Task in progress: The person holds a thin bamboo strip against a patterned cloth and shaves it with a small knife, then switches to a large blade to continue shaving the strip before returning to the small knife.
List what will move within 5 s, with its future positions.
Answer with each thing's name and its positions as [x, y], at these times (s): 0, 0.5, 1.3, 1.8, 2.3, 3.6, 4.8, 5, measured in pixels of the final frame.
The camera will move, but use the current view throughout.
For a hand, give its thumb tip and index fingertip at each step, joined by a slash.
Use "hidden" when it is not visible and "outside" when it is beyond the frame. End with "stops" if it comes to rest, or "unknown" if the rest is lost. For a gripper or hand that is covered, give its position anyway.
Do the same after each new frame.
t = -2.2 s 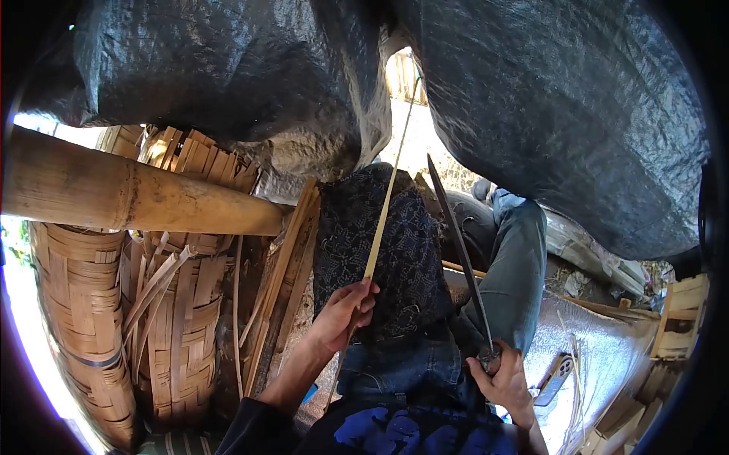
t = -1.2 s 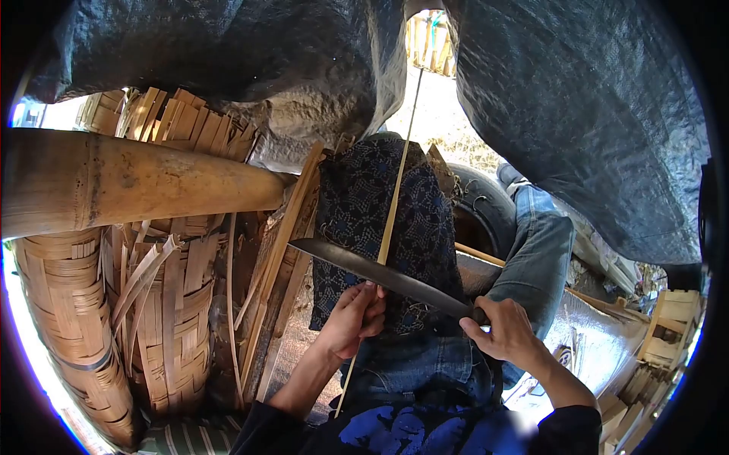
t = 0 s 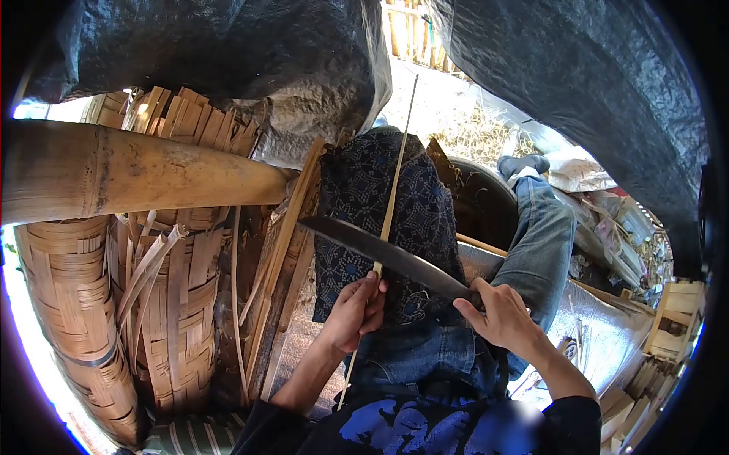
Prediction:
thin bamboo strip: [385, 231] [384, 232] [381, 232] [379, 229] [374, 227] [381, 231] [375, 206] [373, 209]
long steel knife: [395, 259] [398, 252] [396, 256] [390, 251] [384, 249] [377, 193] [371, 216] [369, 217]
left hand: [371, 273]/[383, 290] [367, 270]/[379, 285] [370, 265]/[377, 287] [369, 266]/[375, 290] [362, 254]/[369, 284] [365, 269]/[372, 297] [360, 230]/[369, 260] [359, 231]/[369, 263]
right hand: [459, 305]/[479, 303] [463, 299]/[481, 308] [459, 297]/[485, 310] [460, 293]/[485, 309] [453, 293]/[476, 313] [424, 235]/[452, 259] [420, 267]/[442, 269] [419, 262]/[446, 283]

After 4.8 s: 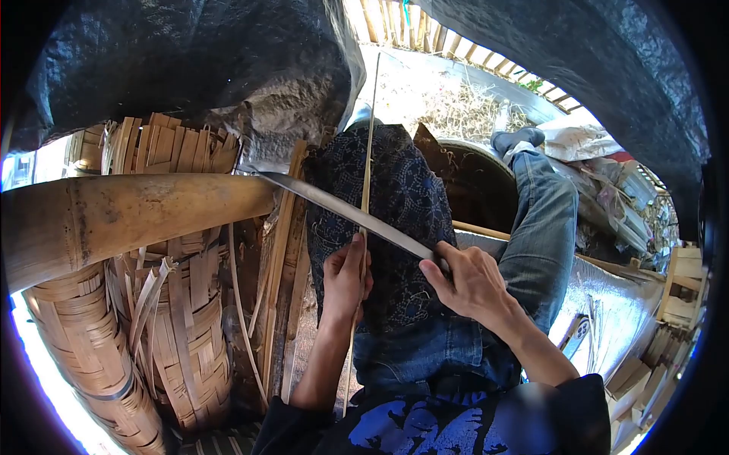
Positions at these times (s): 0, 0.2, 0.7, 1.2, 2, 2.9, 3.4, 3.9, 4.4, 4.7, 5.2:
thin bamboo strip: [366, 207] [364, 210] [363, 214] [361, 225] [365, 204] [356, 211] [354, 222] [361, 217] [356, 226] [354, 218] [364, 227]
long steel knife: [362, 218] [361, 219] [359, 226] [350, 233] [354, 211] [343, 212] [356, 197] [348, 215] [350, 180] [352, 208] [343, 199]
left hand: [353, 234]/[366, 265] [353, 236]/[366, 267] [352, 242]/[365, 273] [356, 258]/[370, 287] [362, 231]/[366, 256] [358, 245]/[366, 272] [346, 245]/[360, 271] [363, 253]/[369, 278] [352, 251]/[360, 275] [353, 238]/[360, 263] [367, 257]/[378, 284]
right hand: [420, 267]/[444, 265] [418, 262]/[449, 278] [415, 263]/[457, 283] [408, 267]/[448, 282] [420, 255]/[453, 276] [408, 256]/[441, 274] [413, 235]/[450, 260] [412, 257]/[445, 274] [411, 218]/[442, 242] [414, 247]/[450, 270] [410, 234]/[439, 254]

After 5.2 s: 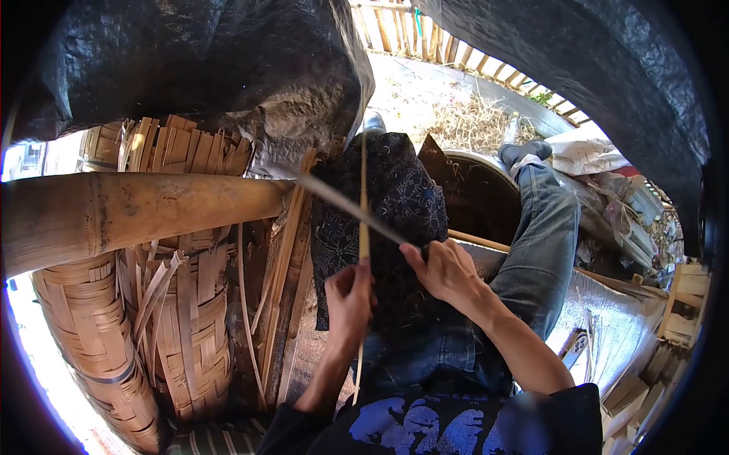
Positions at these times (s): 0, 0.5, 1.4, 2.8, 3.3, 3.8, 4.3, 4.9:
thin bamboo strip: [364, 233] [366, 215] [378, 235] [365, 228] [367, 227] [363, 231] [371, 242] [371, 221]
long steel knife: [347, 206] [367, 199] [353, 189] [343, 199] [382, 175] [345, 208] [351, 176] [353, 195]
left hand: [367, 261]/[376, 287] [363, 232]/[368, 257] [376, 263]/[380, 285] [366, 250]/[371, 271] [360, 248]/[369, 272] [361, 247]/[370, 271] [368, 273]/[376, 295] [370, 236]/[374, 258]
right hand: [409, 241]/[436, 262] [417, 234]/[446, 269] [397, 229]/[430, 250] [398, 243]/[431, 262] [414, 210]/[440, 244] [403, 250]/[437, 271] [400, 211]/[430, 237] [412, 251]/[417, 248]

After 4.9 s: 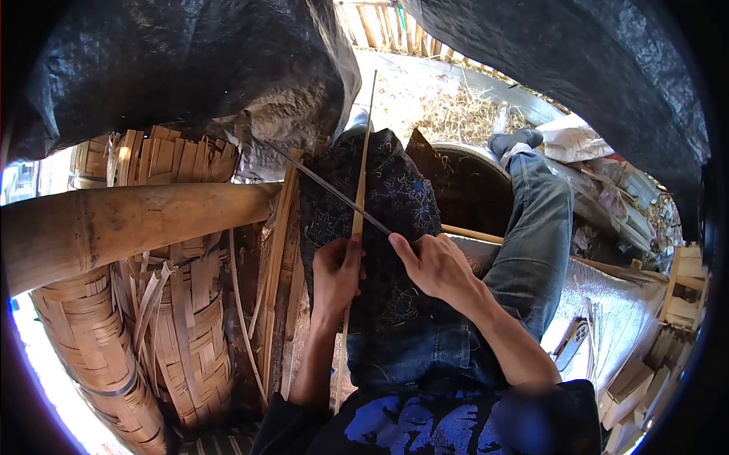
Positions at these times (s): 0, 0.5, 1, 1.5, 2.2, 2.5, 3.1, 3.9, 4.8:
thin bamboo strip: [358, 221] [365, 240] [358, 222] [345, 232] [359, 218] [349, 226] [350, 231] stops
long steel knife: [338, 195] [341, 176] [362, 167] [349, 185] [397, 161] [359, 208] [340, 208] [348, 184] [328, 215]
left hand: [357, 236]/[362, 257] [361, 266]/[369, 287] [352, 256]/[360, 274] [338, 252]/[352, 262] [351, 252]/[362, 264] [338, 244]/[356, 258] [343, 253]/[359, 260] [336, 265]/[353, 290] [345, 256]/[363, 283]
right hand: [401, 249]/[407, 245] [388, 226]/[420, 250] [408, 210]/[436, 250] [408, 236]/[435, 269] [446, 217]/[460, 267] [410, 240]/[442, 275] [416, 259]/[414, 244] [400, 229]/[433, 247] [391, 258]/[415, 263]

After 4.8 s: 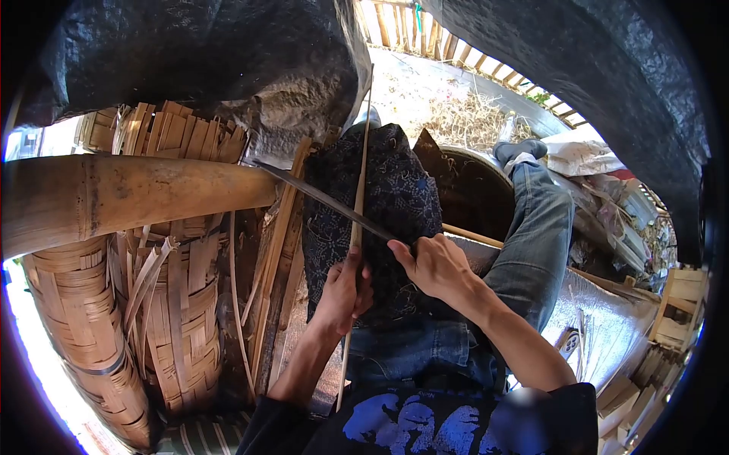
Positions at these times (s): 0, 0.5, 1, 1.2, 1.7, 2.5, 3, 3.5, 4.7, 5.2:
thin bamboo strip: [357, 225] [357, 235] [361, 221] [362, 230] [365, 233] [373, 231] [368, 229] [367, 237] [361, 225] [368, 242]
long steel knife: [335, 205] [339, 169] [344, 205] [346, 209] [323, 202] [339, 199] [348, 203] [330, 195] [354, 204] [348, 175]
left hand: [350, 246]/[366, 274] [348, 276]/[361, 307] [356, 251]/[370, 281] [364, 257]/[369, 285] [370, 268]/[365, 290] [373, 266]/[368, 288] [370, 261]/[365, 284] [371, 275]/[364, 296] [363, 261]/[354, 281] [369, 282]/[361, 299]
right hand: [395, 251]/[418, 259] [386, 206]/[421, 228] [412, 252]/[411, 239] [408, 249]/[425, 253] [373, 230]/[414, 249] [387, 233]/[423, 256] [391, 237]/[428, 258] [380, 223]/[417, 245] [402, 243]/[437, 270] [410, 222]/[413, 214]

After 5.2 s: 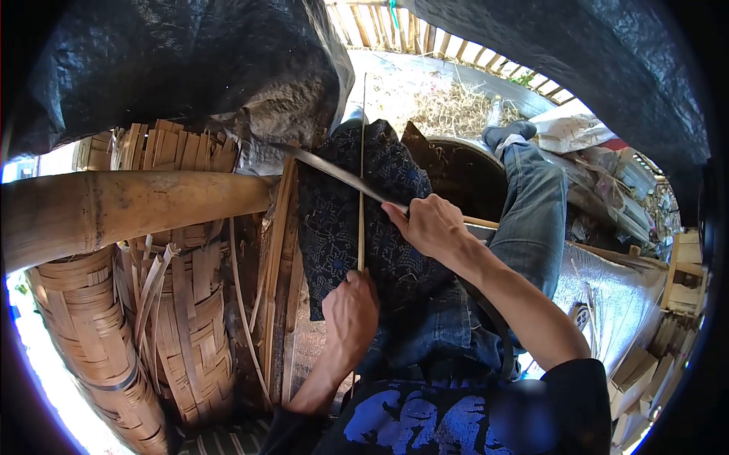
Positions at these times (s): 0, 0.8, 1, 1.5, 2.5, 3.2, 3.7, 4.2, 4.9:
thin bamboo strip: [361, 233] [352, 229] [349, 229] [347, 229] [345, 249] [356, 239] [350, 254] [350, 219] [362, 229]
long steel knife: [336, 172] [335, 197] [325, 202] [356, 158] [326, 161] [354, 201] [370, 116] [382, 164] [378, 194]
left hand: [365, 272]/[359, 290] [345, 259]/[354, 290] [343, 267]/[353, 298] [336, 277]/[347, 306] [332, 312]/[335, 340] [360, 305]/[354, 321] [345, 341]/[343, 362] [341, 243]/[355, 273] [351, 251]/[367, 261]
right hand: [401, 211]/[404, 203] [387, 229]/[427, 248] [378, 225]/[421, 245] [398, 193]/[431, 226] [380, 186]/[414, 203] [402, 224]/[443, 239] [412, 146]/[425, 145] [436, 222]/[441, 213] [445, 257]/[442, 243]

